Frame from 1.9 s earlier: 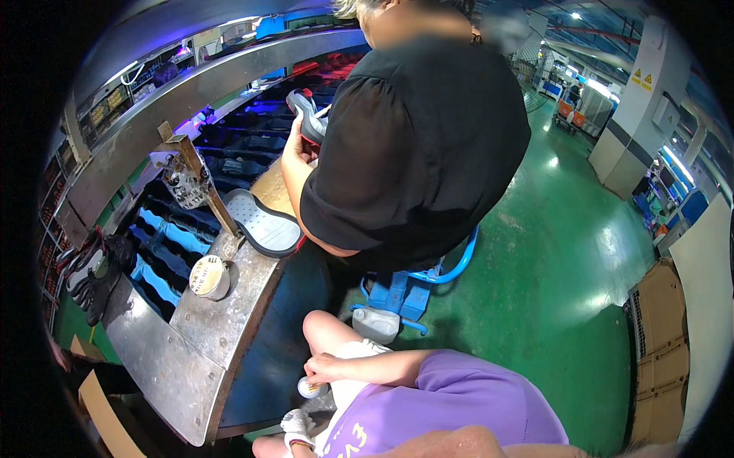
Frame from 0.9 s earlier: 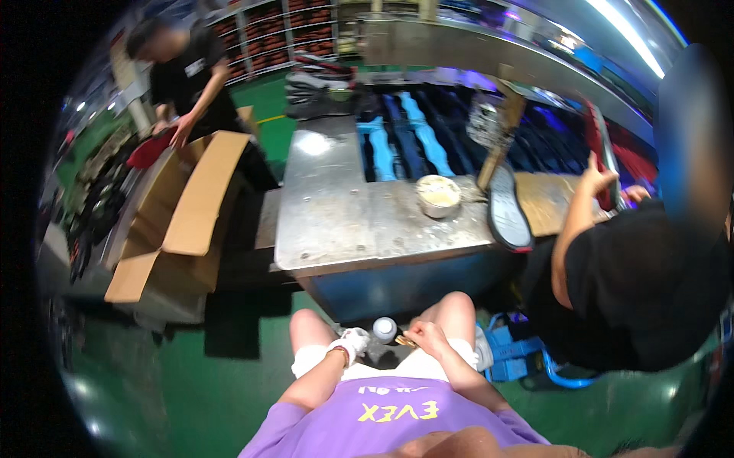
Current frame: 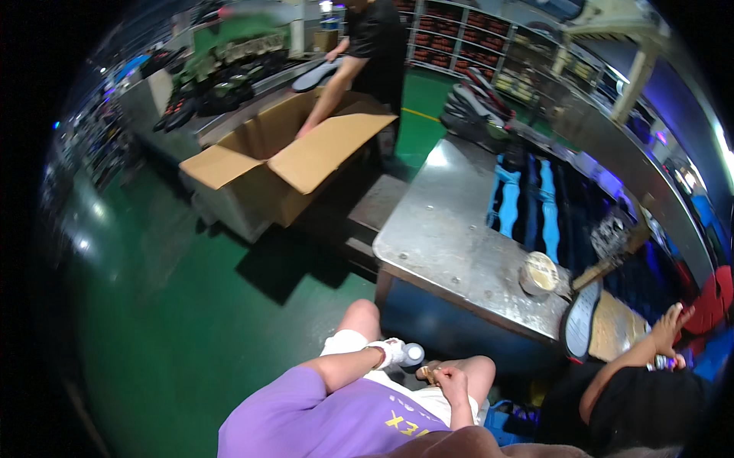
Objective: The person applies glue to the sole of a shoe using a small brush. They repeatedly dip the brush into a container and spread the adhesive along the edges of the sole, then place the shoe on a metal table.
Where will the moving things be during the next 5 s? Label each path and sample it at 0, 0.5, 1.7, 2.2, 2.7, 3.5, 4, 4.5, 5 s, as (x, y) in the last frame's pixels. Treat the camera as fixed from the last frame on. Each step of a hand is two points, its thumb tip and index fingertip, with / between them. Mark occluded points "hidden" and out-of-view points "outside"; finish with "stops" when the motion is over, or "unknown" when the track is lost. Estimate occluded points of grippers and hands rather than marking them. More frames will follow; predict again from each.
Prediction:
small glue brush: (430, 374) (428, 371) (426, 372) (446, 367) (545, 278) (545, 275) (552, 280) (470, 329) (456, 330)
grey and black shoe sole with red heel: hidden hidden (423, 153) (423, 153) (457, 214) (455, 258) (459, 258) (387, 199) (378, 215)
left hand: (406, 357)/(404, 357) (403, 355)/(400, 356) (400, 356)/(401, 355) (426, 356)/(436, 348) (450, 267)/(461, 252) (424, 256)/(434, 255) (450, 291)/(459, 275) (430, 307)/(424, 285) (428, 317)/(420, 300)
right hand: (435, 371)/(437, 373) (433, 371)/(434, 374) (431, 371)/(435, 375) (457, 368)/(455, 367) (550, 283)/(555, 283) (548, 276)/(551, 273) (556, 285)/(560, 285) (473, 336)/(481, 336) (461, 340)/(466, 338)

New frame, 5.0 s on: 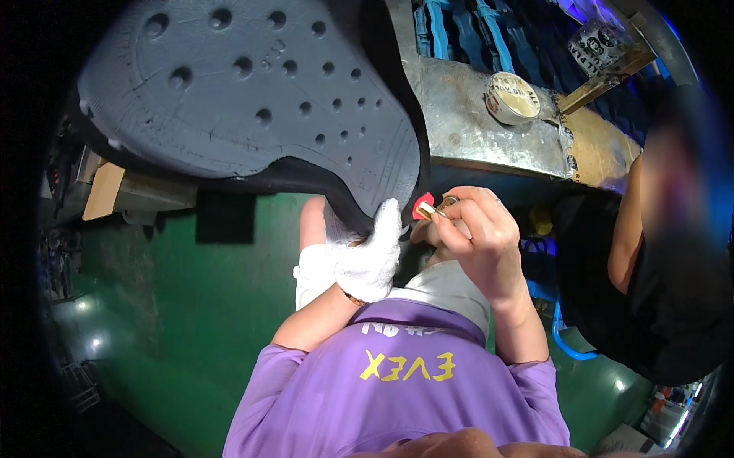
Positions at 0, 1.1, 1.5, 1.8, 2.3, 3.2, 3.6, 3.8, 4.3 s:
small glue brush: (434, 211) (447, 197) (433, 218) (441, 236) (469, 221) (459, 253) (481, 232) (477, 239) (484, 251)
grey and black shoe sole with red heel: (275, 103) (278, 105) (290, 103) (299, 98) (306, 97) (327, 93) (324, 94) (325, 92) (367, 81)
left hand: (387, 206)/(368, 186) (400, 204)/(403, 197) (398, 205)/(394, 195) (398, 205)/(401, 191) (410, 212)/(418, 197) (420, 220)/(428, 201) (421, 224)/(408, 199) (423, 224)/(412, 201) (433, 216)/(411, 182)
right hand: (444, 221)/(450, 219) (457, 209)/(464, 205) (441, 232)/(448, 227) (446, 249)/(456, 241) (475, 231)/(487, 231) (464, 268)/(476, 262) (482, 244)/(494, 247) (481, 248)/(493, 250) (485, 261)/(499, 263)

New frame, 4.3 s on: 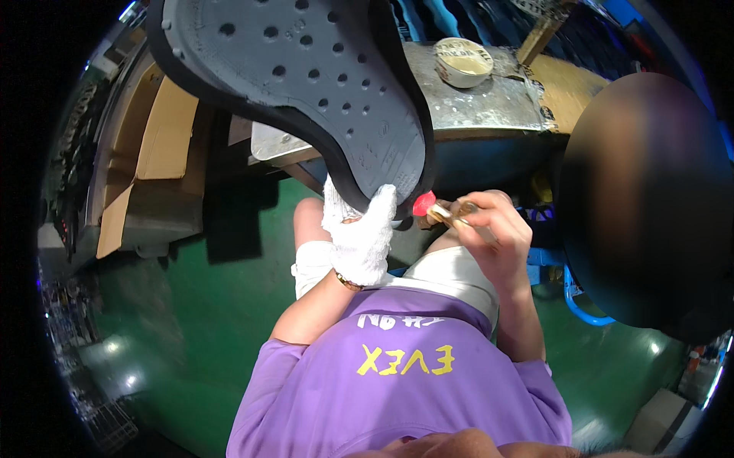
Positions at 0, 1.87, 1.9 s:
small glue brush: (448, 215) (426, 212) (429, 212)
grey and black shoe sole with red heel: (310, 82) (560, 101) (560, 101)
left hand: (388, 189)/(362, 162) (250, 95)/(245, 105) (248, 98)/(243, 107)
right hand: (452, 225)/(466, 224) (432, 205)/(438, 209) (433, 205)/(438, 209)

